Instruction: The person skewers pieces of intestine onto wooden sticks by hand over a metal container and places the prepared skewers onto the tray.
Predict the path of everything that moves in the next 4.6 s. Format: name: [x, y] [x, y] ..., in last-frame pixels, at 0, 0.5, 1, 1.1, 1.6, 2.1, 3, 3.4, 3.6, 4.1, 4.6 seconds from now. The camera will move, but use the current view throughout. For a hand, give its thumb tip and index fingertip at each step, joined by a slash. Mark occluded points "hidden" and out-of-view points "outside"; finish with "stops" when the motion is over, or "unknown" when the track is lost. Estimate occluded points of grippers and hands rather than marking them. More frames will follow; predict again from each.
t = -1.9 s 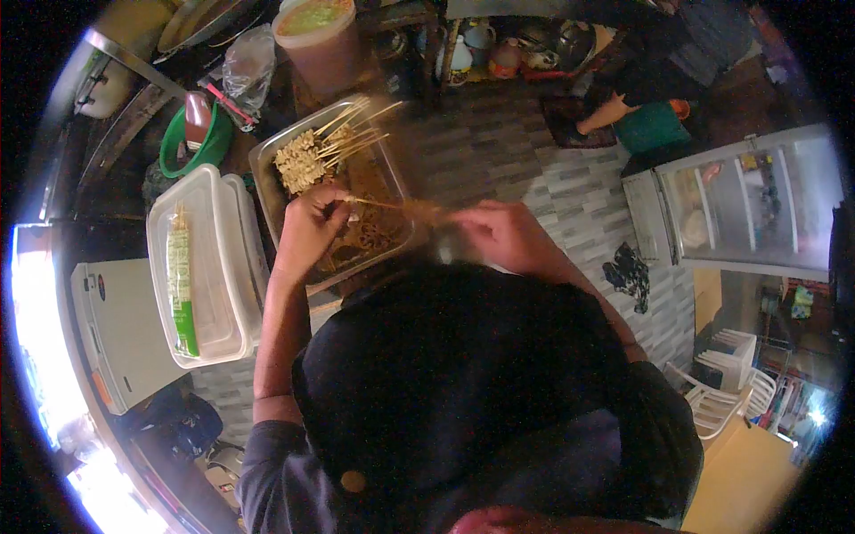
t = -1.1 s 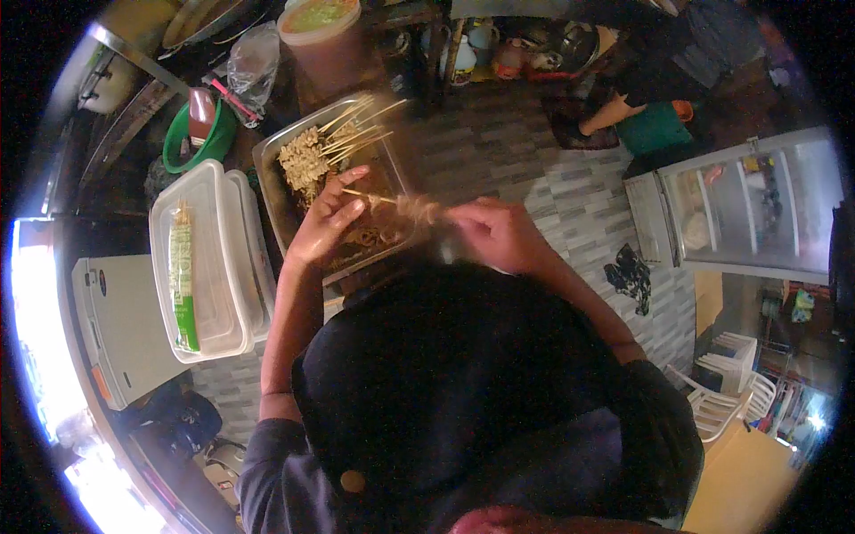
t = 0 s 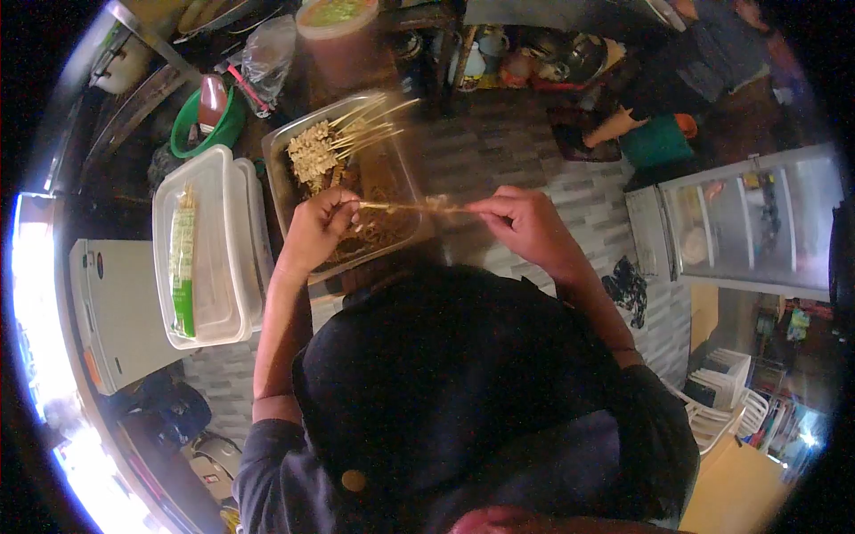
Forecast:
wooden skewer with intestine: [430, 206] [421, 197] [416, 193] [415, 193] [410, 200] [410, 220] [410, 206] [405, 203] [403, 205] [388, 198] [389, 198]
strip of intestine: [371, 208] [369, 192] [372, 190] [368, 192] [364, 201] [364, 226] [366, 216] [366, 212] [365, 213] [346, 199] [346, 198]
left hand: [352, 206]/[356, 203] [350, 198]/[347, 192] [369, 204]/[364, 194] [354, 203]/[349, 194] [335, 201]/[333, 196] [341, 224]/[346, 224] [338, 218]/[344, 210] [332, 213]/[334, 210] [329, 216]/[330, 212] [321, 210]/[318, 203] [321, 206]/[316, 200]
right hand: [488, 216]/[474, 207] [476, 222]/[459, 203] [464, 215]/[455, 203] [464, 210]/[458, 198] [467, 210]/[460, 202] [460, 223]/[456, 217] [462, 209]/[456, 203] unknown

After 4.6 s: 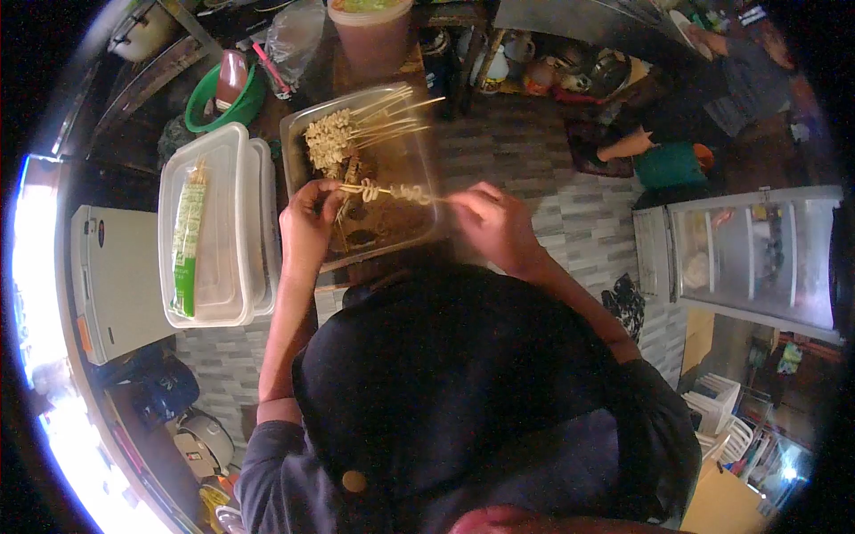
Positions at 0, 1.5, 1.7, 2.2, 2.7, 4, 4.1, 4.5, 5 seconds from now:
wooden skewer with intestine: [410, 195] [405, 213] [410, 210] [411, 199] [409, 191] [405, 219] [404, 220] [400, 206] [403, 202]
strip of intestine: [365, 191] [366, 217] [369, 214] [369, 201] [364, 186] [366, 226] [364, 225] [364, 199] [370, 200]
left hand: [338, 196]/[334, 189] [353, 218]/[357, 216] [343, 212]/[347, 211] [339, 206]/[336, 202] [350, 198]/[349, 188] [339, 222]/[342, 219] [344, 224]/[349, 221] [349, 193]/[356, 192] [361, 188]/[360, 194]
right hand: [464, 209]/[456, 197] [457, 220]/[452, 215] [467, 215]/[459, 208] [470, 207]/[464, 201] [462, 209]/[455, 198] [457, 226]/[455, 220] [456, 228]/[453, 221] [450, 221]/[448, 212] [450, 216]/[447, 209]

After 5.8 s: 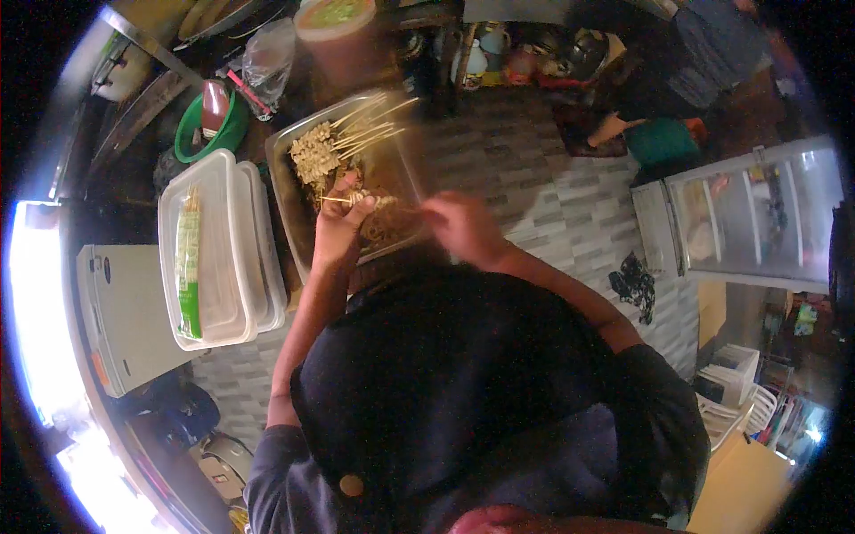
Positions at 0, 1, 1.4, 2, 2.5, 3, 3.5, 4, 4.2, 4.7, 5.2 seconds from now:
wooden skewer with intestine: [381, 203] [426, 136] [624, 78] [660, 72] [421, 82] [372, 195] [372, 198] [373, 202] [373, 203] [378, 190] [375, 201]
strip of intestine: [358, 200] [392, 100] hidden hidden hidden hidden hidden hidden hidden hidden hidden
left hand: [375, 202]/[362, 179] [332, 193]/[328, 182] [363, 238]/[361, 231] [369, 216]/[364, 216] [320, 191]/[325, 185] [309, 182]/[312, 180] [310, 187]/[311, 184] [303, 193]/[307, 193] [308, 185]/[314, 194] [335, 193]/[339, 187] [300, 189]/[308, 181]
right hand: [432, 218]/[426, 209] [489, 201]/[478, 217] [618, 356]/[587, 396] [598, 383]/[571, 430] [479, 171]/[461, 173] [450, 225]/[428, 207] [447, 229]/[429, 210] [446, 232]/[428, 216] [447, 234]/[429, 215] [448, 224]/[432, 209] [450, 226]/[431, 212]

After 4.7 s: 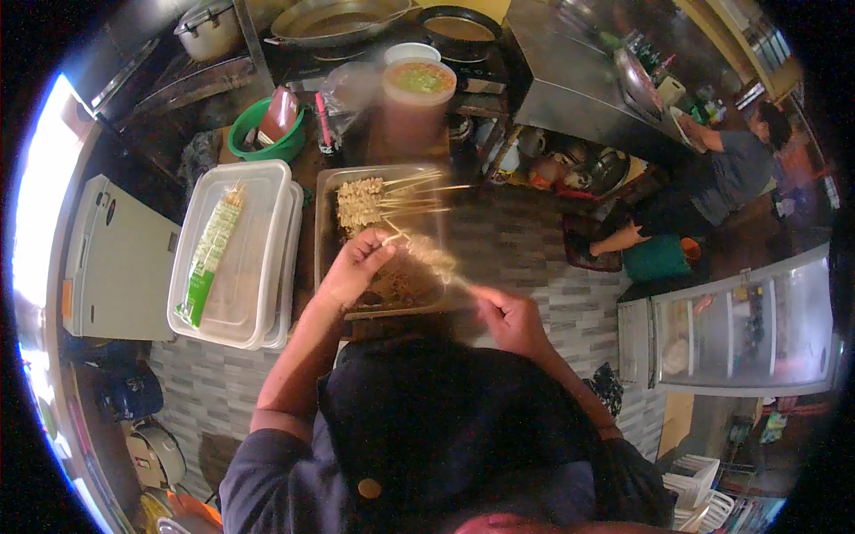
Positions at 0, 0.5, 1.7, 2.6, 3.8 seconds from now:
wooden skewer with intestine: [432, 258] [426, 266] [432, 250] [425, 243] [437, 239]
strip of intestine: [393, 239] [381, 243] [393, 230] [389, 217] [414, 220]
left hand: [395, 247]/[398, 243] [366, 233]/[373, 229] [377, 222]/[378, 225] [379, 223]/[375, 224] [406, 231]/[406, 211]

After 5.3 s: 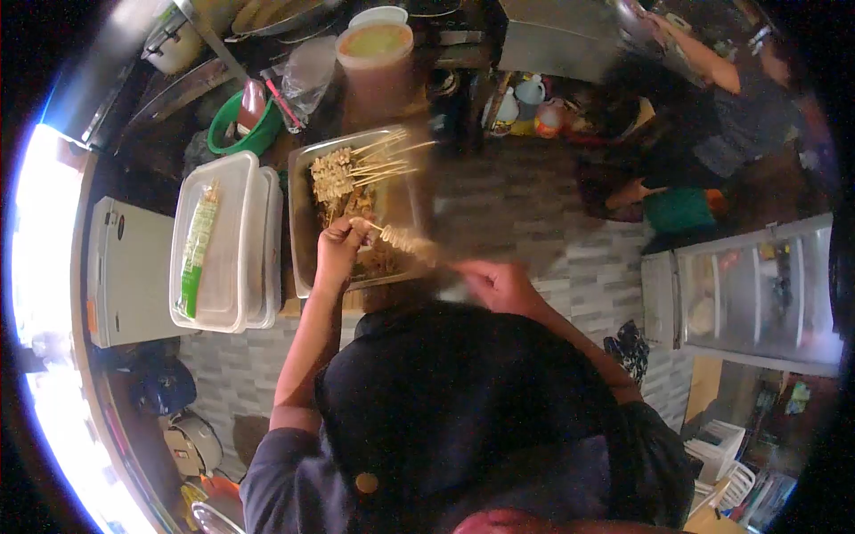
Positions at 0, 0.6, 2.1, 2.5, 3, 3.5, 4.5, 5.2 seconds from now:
wooden skewer with intestine: [412, 246] [401, 239] [390, 233] [388, 239] stops
strip of intestine: [373, 234] [370, 225] [356, 219] [353, 226] stops
left hand: [368, 226]/[371, 224] [353, 219]/[353, 216] [339, 214]/[339, 209] [333, 220]/[342, 218] [337, 218]/[344, 216] [344, 220]/[347, 218] [340, 222]/[347, 223] [349, 231]/[353, 229]
right hand: [469, 277]/[461, 268] [456, 279]/[445, 266] [447, 268]/[441, 255] [448, 271]/[440, 260] [449, 271]/[441, 259] [452, 270]/[447, 262] [459, 277]/[449, 266] [445, 279]/[437, 266]

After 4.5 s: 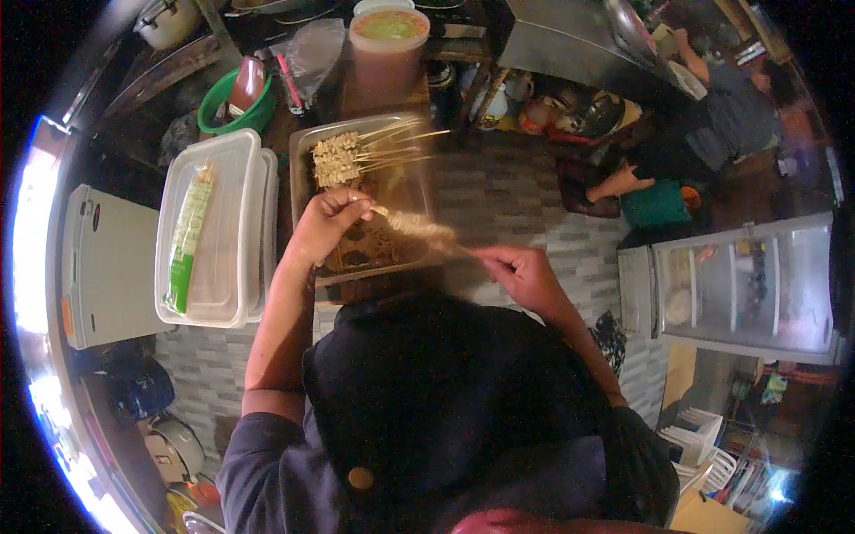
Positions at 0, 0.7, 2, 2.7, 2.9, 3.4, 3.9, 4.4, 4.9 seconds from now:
wooden skewer with intestine: [422, 230] [419, 226] [417, 209] [412, 211] [406, 213] [408, 214] [402, 217] [400, 212] [445, 210]
strip of intestine: [382, 212] [382, 209] [382, 196] [373, 193] [367, 192] [376, 196] [376, 207] [373, 199] [424, 191]
left hand: [364, 204]/[370, 206] [376, 214]/[379, 212] [370, 191]/[377, 184] [359, 191]/[362, 186] [356, 189]/[360, 185] [364, 190]/[364, 197] [372, 196]/[361, 177] [383, 205]/[371, 176] [406, 248]/[409, 239]
right hand: [488, 262]/[478, 251] [476, 264]/[466, 251] [481, 242]/[472, 233] [474, 249]/[464, 238] [465, 252]/[457, 242] [464, 253]/[455, 243] [460, 258]/[452, 248] [465, 251]/[456, 236] [491, 250]/[486, 244]

